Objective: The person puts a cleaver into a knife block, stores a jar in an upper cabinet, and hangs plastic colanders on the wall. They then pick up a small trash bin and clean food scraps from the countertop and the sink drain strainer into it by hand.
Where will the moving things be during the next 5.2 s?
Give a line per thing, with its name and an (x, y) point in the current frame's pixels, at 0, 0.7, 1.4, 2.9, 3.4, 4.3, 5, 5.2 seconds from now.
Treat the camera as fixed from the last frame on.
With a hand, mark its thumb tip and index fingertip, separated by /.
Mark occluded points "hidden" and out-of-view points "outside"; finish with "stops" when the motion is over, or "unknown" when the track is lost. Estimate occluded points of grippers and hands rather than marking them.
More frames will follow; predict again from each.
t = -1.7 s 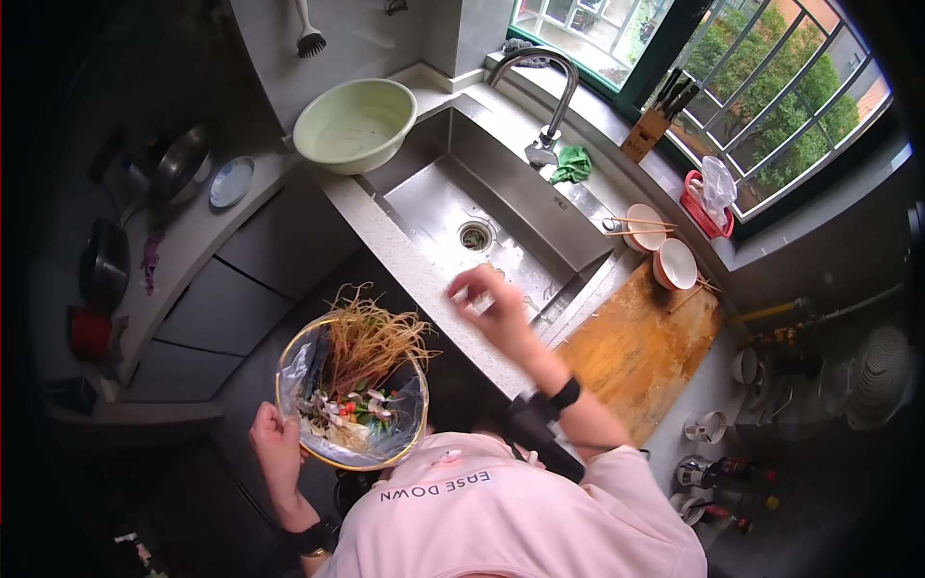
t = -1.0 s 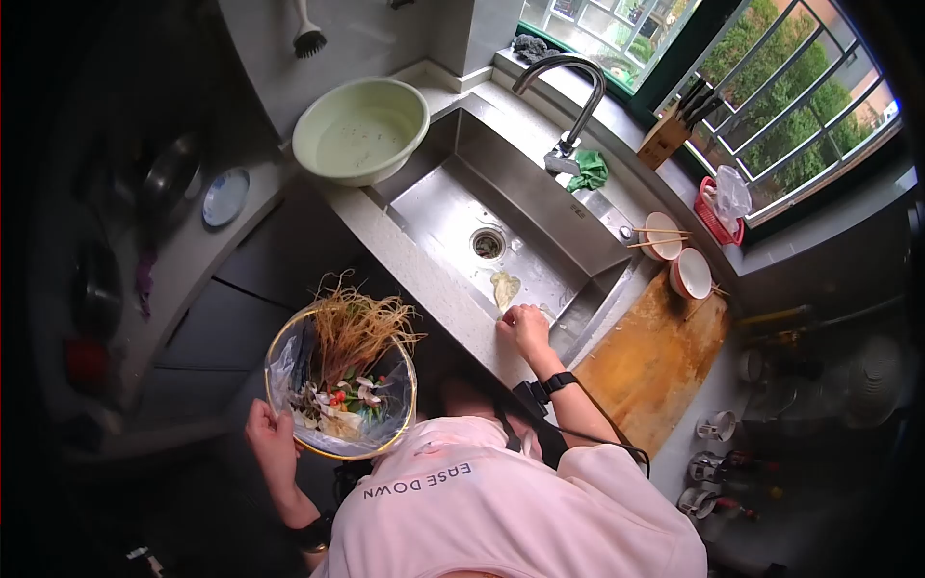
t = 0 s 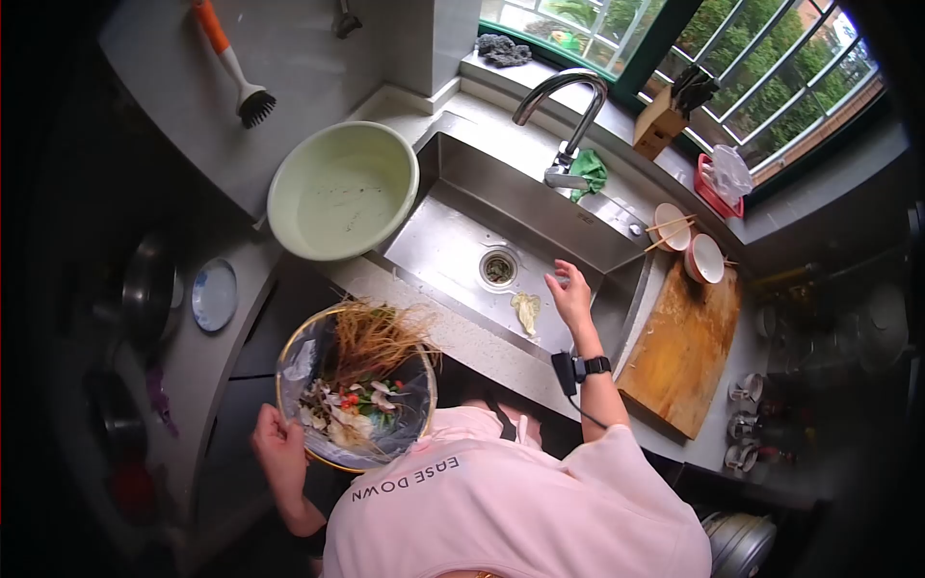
small gold-rimmed trash bin with plastic liner: (356, 387) (340, 367) (369, 331) (379, 334) (382, 326) (378, 326) (372, 334) (384, 325)
large pale cabbage leaf: (526, 311) (523, 300) (489, 235) (387, 326) (388, 320) (385, 322) (381, 328) (390, 320)
small white vegetable scrap: hidden (571, 317) hidden (564, 315) (541, 245) hidden hidden hidden
left hand: (294, 420)/(286, 430) (279, 411)/(274, 418) (304, 369)/(298, 381) (313, 362)/(310, 366) (318, 358)/(311, 367) (314, 360)/(310, 368) (313, 367)/(309, 372) (321, 357)/(315, 366)
right hand: (547, 277)/(557, 263) (520, 325)/(521, 315) (502, 285)/(497, 261) (570, 317)/(570, 315) (537, 263)/(542, 258) (582, 295)/(591, 288) (557, 300)/(560, 301) (535, 254)/(538, 248)

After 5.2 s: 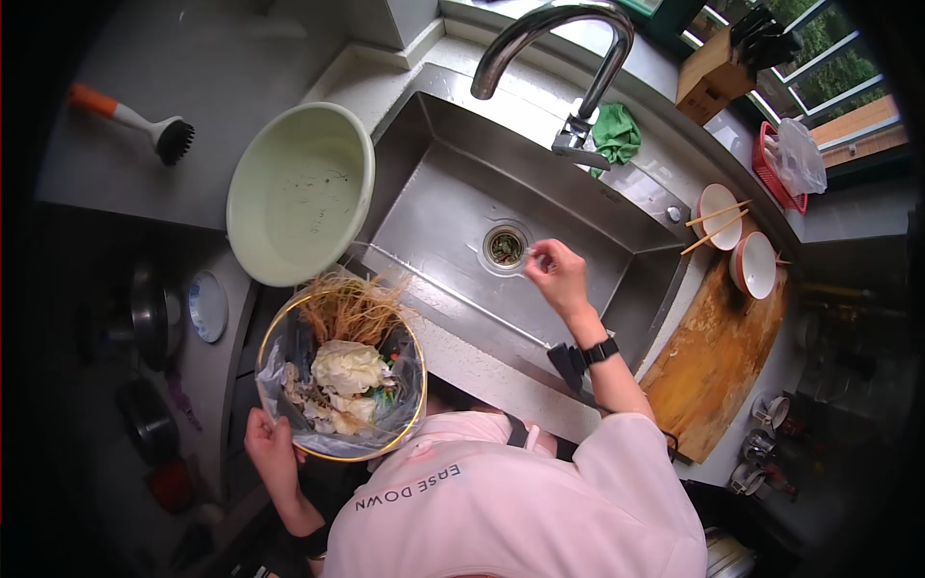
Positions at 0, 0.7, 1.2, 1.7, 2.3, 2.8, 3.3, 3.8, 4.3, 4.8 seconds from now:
small gold-rimmed trash bin with plastic liner: (343, 373) (338, 375) (330, 385) (332, 384) (337, 381) (339, 380) (330, 379) (331, 380) (315, 395) (302, 416)
metal sink drain strainer: (504, 246) (504, 246) (504, 246) (504, 246) (504, 246) (509, 241) (511, 240) (531, 279) (336, 458) (303, 405)
large pale cabbage leaf: (348, 367) (342, 371) (340, 377) (340, 377) (347, 375) (349, 370) (339, 373) (337, 379) (315, 390) (297, 422)
left hand: (281, 417)/(275, 430) (279, 418)/(273, 430) (275, 435)/(270, 442) (275, 435)/(271, 440) (284, 432)/(277, 442) (284, 431)/(278, 441) (279, 435)/(274, 446) (272, 429)/(269, 435) (264, 424)/(258, 439) (258, 434)/(254, 449)
right hand: (532, 265)/(536, 257) (505, 267)/(513, 252) (477, 255)/(497, 243) (493, 263)/(496, 253) (495, 261)/(498, 251) (498, 264)/(499, 260) (509, 263)/(508, 261) (537, 292)/(533, 290) (420, 432)/(402, 429) (349, 358)/(338, 359)

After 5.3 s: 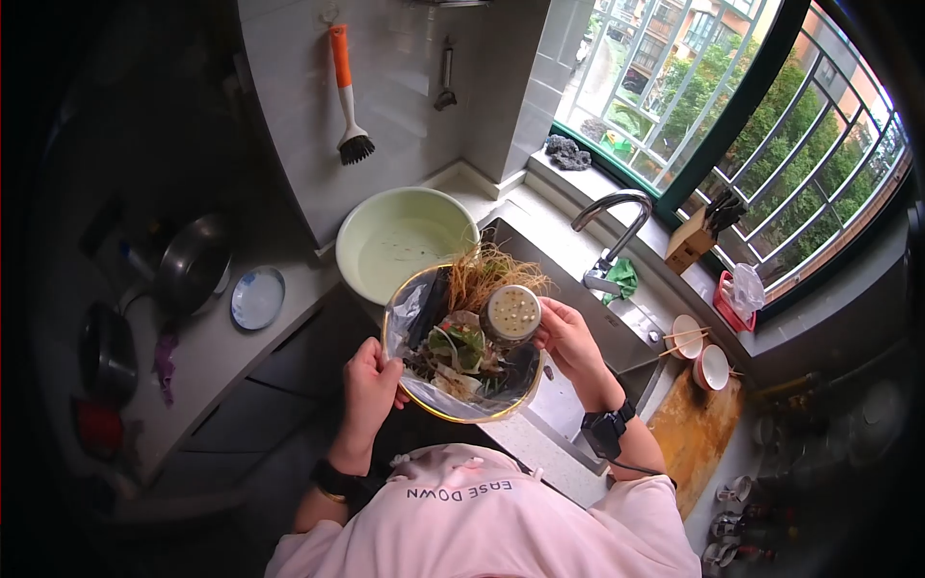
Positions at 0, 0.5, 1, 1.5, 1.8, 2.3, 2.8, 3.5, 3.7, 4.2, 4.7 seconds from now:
small gold-rimmed trash bin with plastic liner: (462, 344) (477, 336) (491, 330) (497, 331) (503, 331) (504, 330) (506, 331) (511, 330) stops
metal sink drain strainer: (510, 315) (511, 318) (537, 325) (548, 329) (547, 323) (552, 319) (553, 311) (556, 314) (562, 309) (559, 315) (568, 304)
large pale cabbage leaf: (460, 337) (469, 330) (486, 328) (491, 327) (493, 328) (496, 327) (498, 328) (502, 327) (506, 326) stops
left hand: (399, 359)/(387, 370) (425, 356)/(416, 367) (448, 360)/(450, 372) (458, 361)/(464, 372) (464, 364)/(468, 376) (466, 362)/(469, 373) (468, 361)/(468, 372) stops
right hand: (539, 300)/(522, 304) (534, 305)/(520, 308) (553, 310)/(559, 316) (562, 308)/(570, 318) (564, 307)/(568, 315) (569, 304)/(572, 318) (569, 296)/(578, 306) (576, 301)/(585, 310) (586, 296)/(593, 301) (580, 300)/(588, 310) (589, 285)/(584, 302)

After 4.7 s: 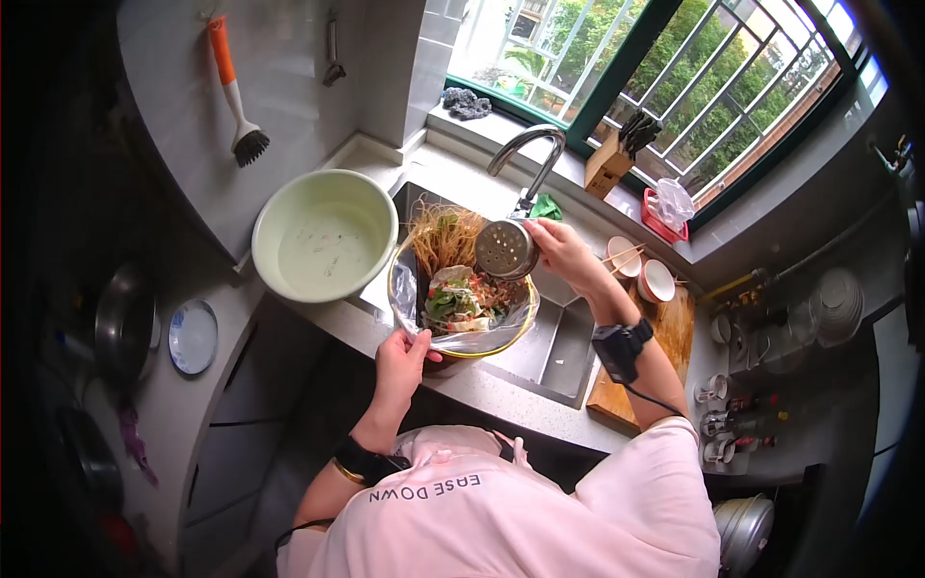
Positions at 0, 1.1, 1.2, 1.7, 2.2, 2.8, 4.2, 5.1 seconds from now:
small gold-rimmed trash bin with plastic liner: (462, 292) (468, 293) (464, 298) (445, 317) (437, 330) (436, 331) (451, 311) (451, 313)
metal sink drain strainer: (506, 250) (562, 217) (562, 226) (495, 293) (469, 304) stops
large pale cabbage leaf: (454, 289) (463, 288) (462, 292) (452, 307) (446, 320) (441, 322) (454, 300) (457, 300)
left hand: (428, 332)/(430, 342) (426, 338)/(425, 348) (419, 343)/(419, 354) (404, 356)/(400, 370) (404, 359)/(401, 369) (406, 355)/(403, 361) stops
right hand: (525, 226)/(523, 244) (585, 211)/(575, 222) (582, 223)/(572, 234) (500, 301)/(500, 299) (490, 308)/(493, 301) (487, 316)/(486, 315) (524, 275)/(522, 265) (552, 353)/(552, 353)

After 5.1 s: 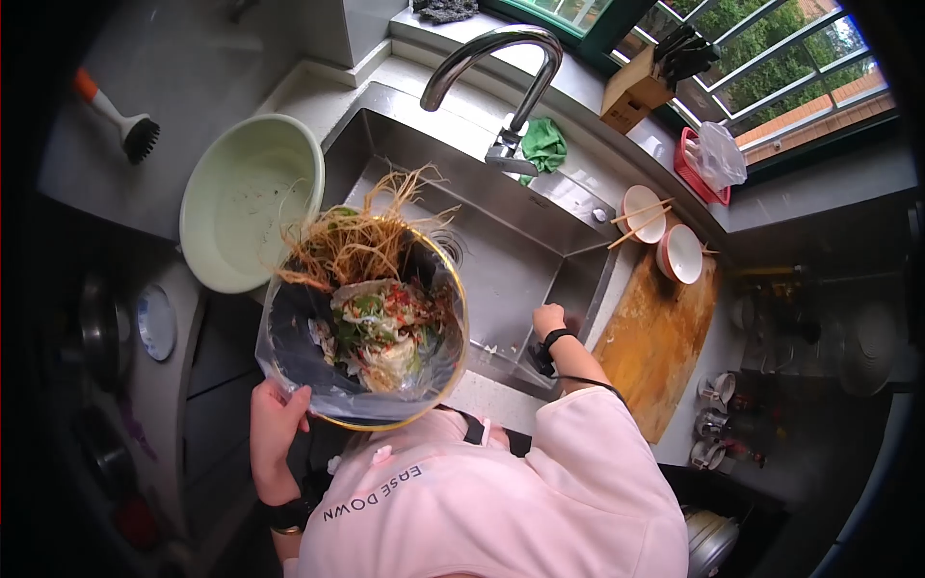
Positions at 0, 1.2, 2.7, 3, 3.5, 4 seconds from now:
small gold-rimmed trash bin with plastic liner: (364, 325) (351, 339) (358, 332) (356, 328) (358, 334) (352, 339)
large pale cabbage leaf: (374, 305) (363, 321) (355, 321) (354, 327) (354, 326) (343, 337)
left hand: (307, 387)/(305, 391) (301, 391)/(296, 391) (312, 392)/(312, 392) (312, 395)/(311, 394) (313, 394)/(312, 392) (306, 385)/(286, 362)
right hand: (539, 319)/(540, 319) (465, 282)/(462, 279) (405, 352)/(377, 336) (403, 365)/(361, 323) (419, 360)/(393, 339) (396, 398)/(410, 383)

